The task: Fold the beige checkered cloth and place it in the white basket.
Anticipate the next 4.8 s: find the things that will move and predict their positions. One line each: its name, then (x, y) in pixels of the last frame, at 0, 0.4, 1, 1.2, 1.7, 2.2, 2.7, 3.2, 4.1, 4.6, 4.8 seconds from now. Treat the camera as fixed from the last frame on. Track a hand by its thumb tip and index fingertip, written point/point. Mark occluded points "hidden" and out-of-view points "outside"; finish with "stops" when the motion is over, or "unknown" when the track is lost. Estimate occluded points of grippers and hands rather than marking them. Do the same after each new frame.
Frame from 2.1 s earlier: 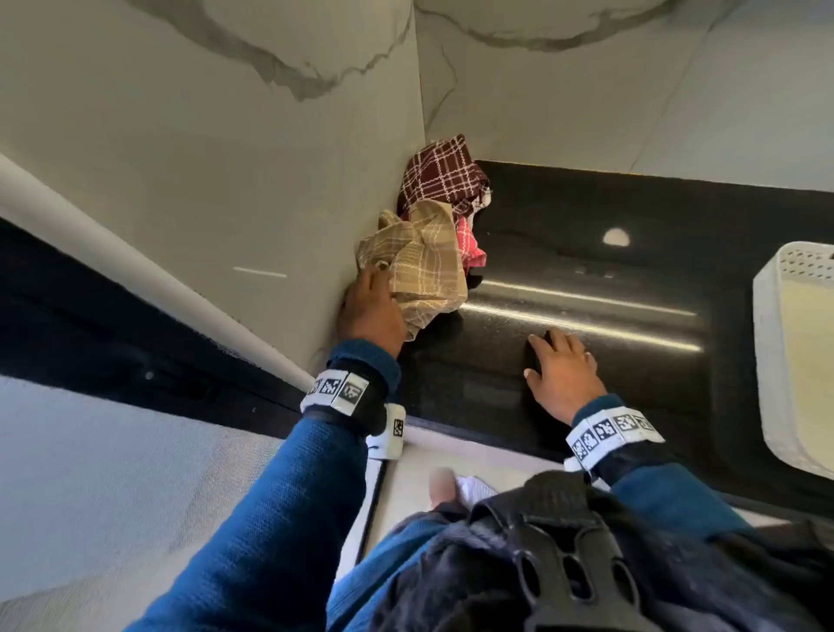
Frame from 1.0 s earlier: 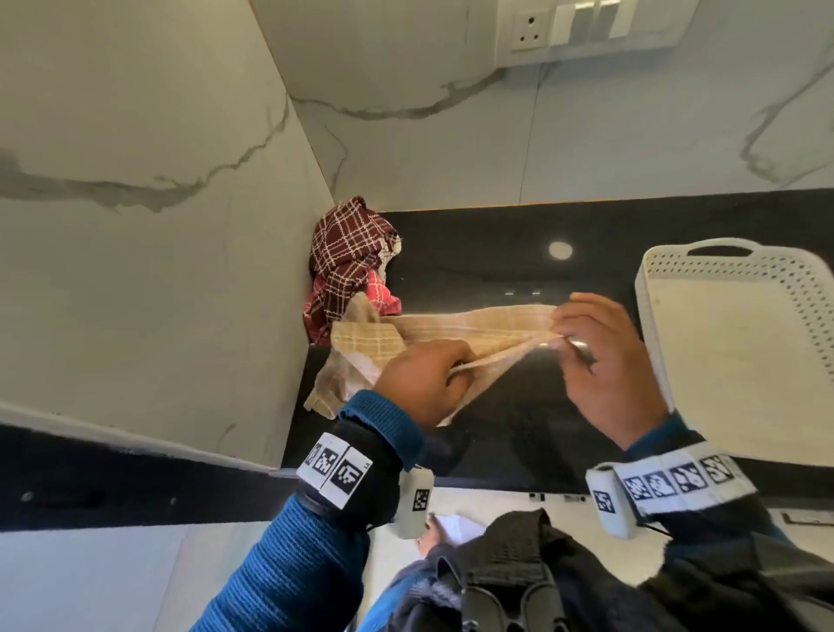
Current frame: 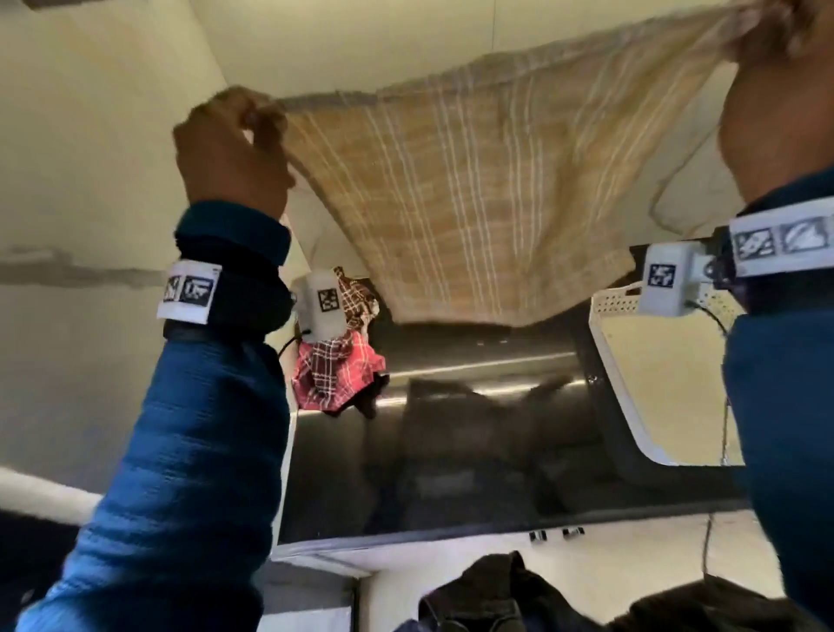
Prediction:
beige checkered cloth: (489, 189) (490, 343) (516, 477) (498, 459) (481, 454) (479, 445) (479, 445) (479, 445) (479, 445) (465, 420) (457, 402)
left hand: (258, 120)/(280, 125) (343, 424)/(358, 412) (357, 488)/(356, 513) (356, 421)/(357, 432) (361, 409)/(366, 410) (461, 421)/(456, 395) (414, 428)/(393, 396) (403, 470)/(382, 437) (411, 504)/(389, 464) (388, 467)/(384, 456) (423, 495)/(422, 487)
right hand: (783, 21)/(755, 32) (674, 396)/(655, 392) (675, 451)/(664, 450) (616, 387)/(599, 383) (588, 385)/(581, 385) (483, 408)/(477, 380) (525, 407)/(555, 377) (542, 442)/(573, 409) (583, 486)/(614, 451) (506, 402)/(527, 383) (479, 362)/(484, 342)

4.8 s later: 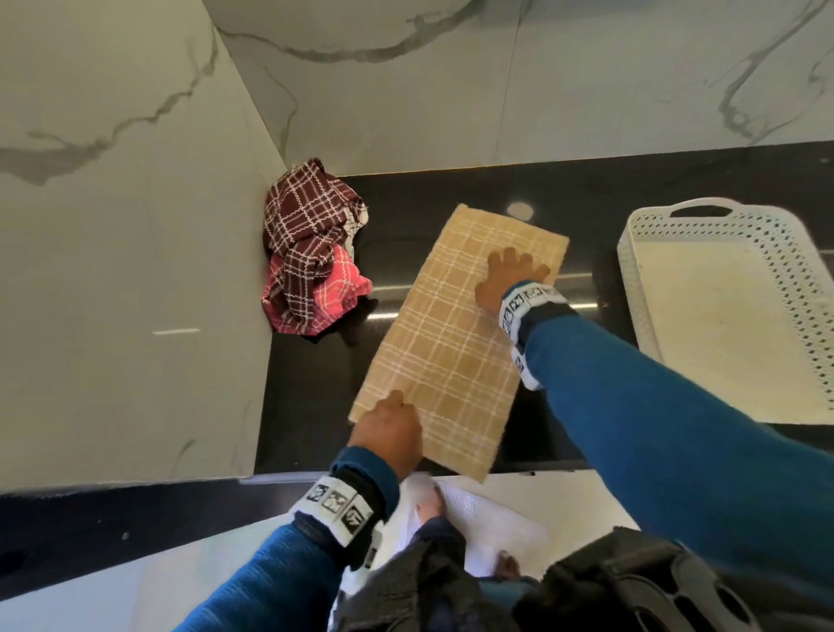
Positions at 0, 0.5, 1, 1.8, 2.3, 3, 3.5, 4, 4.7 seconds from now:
beige checkered cloth: (456, 332) (468, 316) (489, 353) (501, 352) (482, 338) (478, 338) (476, 336) (484, 337) (483, 360)
left hand: (412, 432)/(411, 422) (437, 427)/(434, 406) (440, 486)/(445, 469) (426, 310)/(426, 295) (415, 284)/(424, 279) (439, 328)/(426, 288) (448, 375)/(432, 331) (477, 409)/(455, 365) (437, 428)/(447, 409)
right hand: (484, 287)/(492, 263) (503, 332)/(506, 296) (573, 484)/(555, 465) (576, 291)/(574, 290) (539, 271)/(531, 271) (511, 314)/(545, 280) (499, 369)/(528, 323) (499, 420)/(520, 364) (520, 442)/(516, 386)

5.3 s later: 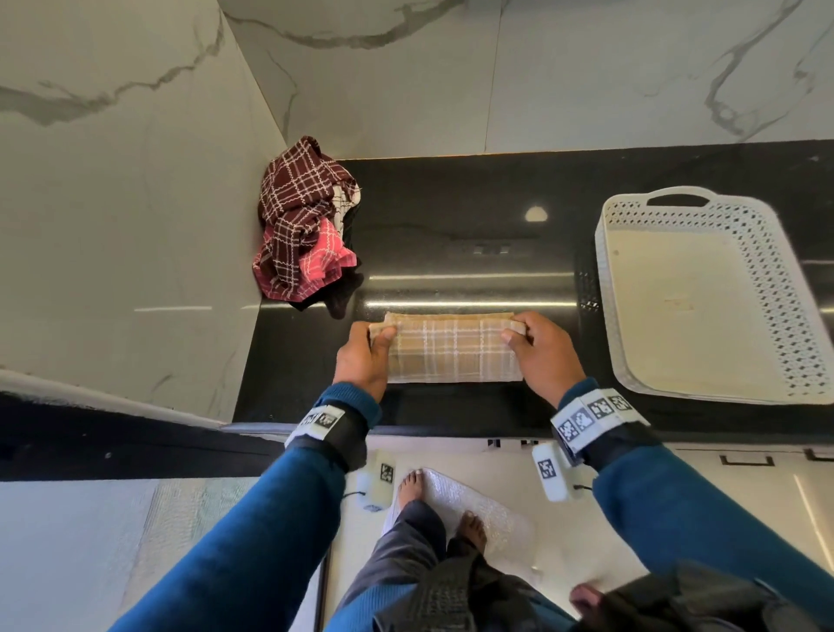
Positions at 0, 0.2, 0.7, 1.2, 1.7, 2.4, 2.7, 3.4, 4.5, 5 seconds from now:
beige checkered cloth: (452, 348) (454, 347) (455, 345) (448, 346) (447, 350) (444, 341) (443, 352) (435, 333) stops
left hand: (390, 326)/(381, 338) (391, 320)/(381, 332) (395, 318)/(376, 320) (439, 371)/(420, 326) (425, 384)/(442, 337) (431, 380)/(448, 353) (422, 392)/(438, 366) (404, 328)/(402, 341) (430, 348)/(420, 309) (430, 351)/(421, 308)
right hand: (508, 331)/(508, 330) (512, 323)/(514, 332) (511, 321)/(524, 323) (460, 361)/(476, 316) (476, 393)/(494, 390) (487, 391)/(455, 353) (485, 406)/(454, 368) (462, 324)/(466, 335) (440, 349)/(451, 303) (439, 350)/(453, 301)

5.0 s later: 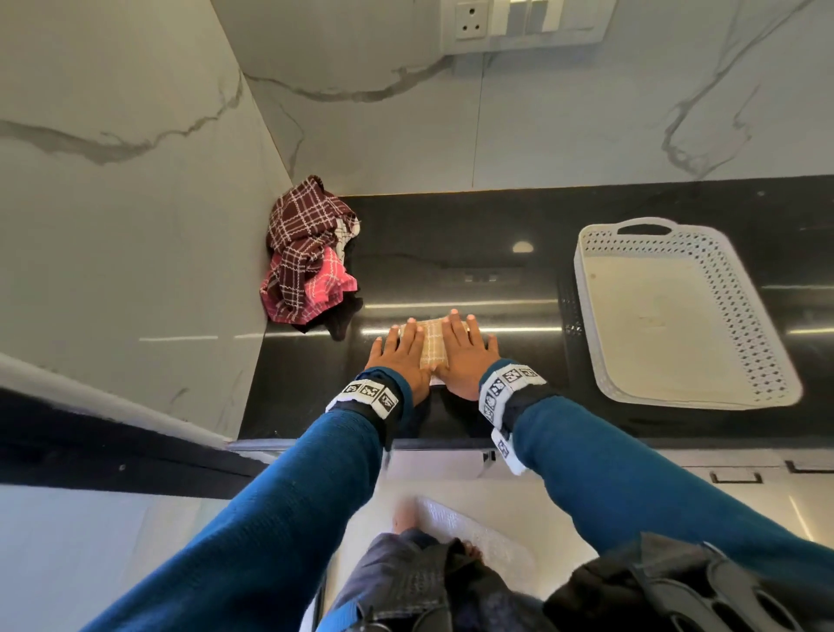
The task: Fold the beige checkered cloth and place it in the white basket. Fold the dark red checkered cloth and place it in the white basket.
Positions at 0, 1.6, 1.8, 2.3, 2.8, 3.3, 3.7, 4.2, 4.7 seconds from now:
beige checkered cloth: (434, 348) (675, 366) (677, 366) (665, 363) stops
dark red checkered cloth: (304, 236) (304, 236) (304, 236) (304, 236) (313, 227) (402, 280) (421, 306) (416, 309) (415, 300)
right hand: (436, 367)/(447, 322) (711, 367)/(711, 367) (713, 369)/(712, 362) (471, 323)/(479, 305) (432, 353)/(434, 311) (454, 350)/(446, 325) (456, 332)/(461, 320) (449, 348)/(466, 334) (433, 370)/(426, 354)

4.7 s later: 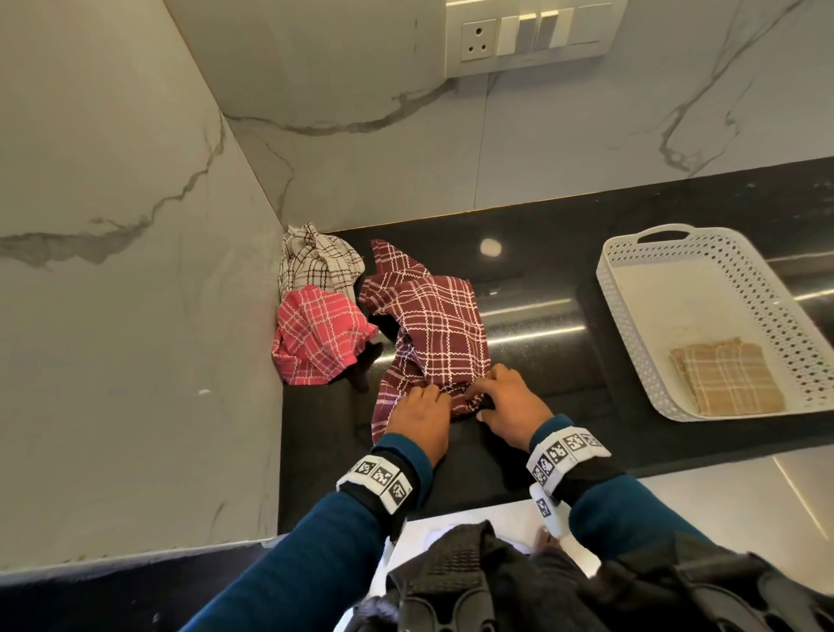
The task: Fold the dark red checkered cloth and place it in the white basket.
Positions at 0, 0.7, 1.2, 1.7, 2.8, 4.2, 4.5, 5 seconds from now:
dark red checkered cloth: (433, 334) (453, 346) (471, 386) (485, 389) (493, 279) (488, 388) stops
left hand: (449, 413)/(447, 399) (436, 371)/(446, 362) (461, 340)/(505, 281) (445, 305)/(447, 296) (288, 326)/(293, 308) (364, 352)/(369, 349) (362, 354)/(366, 342) (467, 365)/(457, 334)
right hand: (480, 415)/(468, 397) (512, 312)/(504, 311) (491, 355)/(473, 323) (527, 365)/(516, 337) (689, 303)/(668, 291) (597, 309)/(595, 310) (600, 311)/(595, 309) (487, 356)/(496, 333)

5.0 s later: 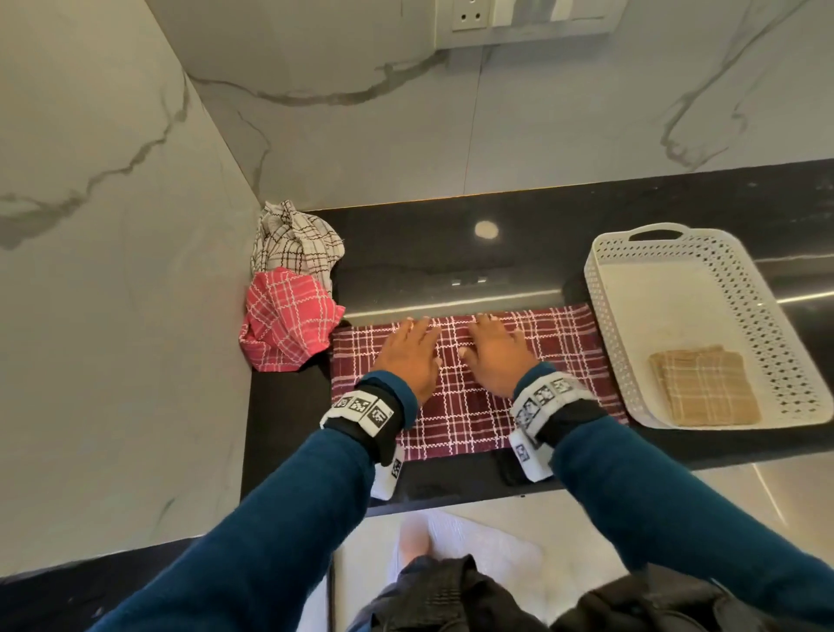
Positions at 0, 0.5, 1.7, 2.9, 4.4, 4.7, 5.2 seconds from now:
dark red checkered cloth: (463, 384) (463, 384) (463, 384) (439, 342) (482, 375) (492, 398) (483, 382)
left hand: (441, 361)/(433, 327) (386, 365)/(366, 325) (417, 444)/(399, 399) (422, 459)/(425, 444) (429, 492)/(432, 475) (433, 505)/(431, 502) (405, 331)/(406, 329)
right hand: (462, 351)/(474, 328) (501, 344)/(536, 312) (524, 430)/(551, 388) (462, 320)/(457, 285) (566, 466)/(555, 452) (584, 490)/(575, 481) (551, 324)/(548, 322)

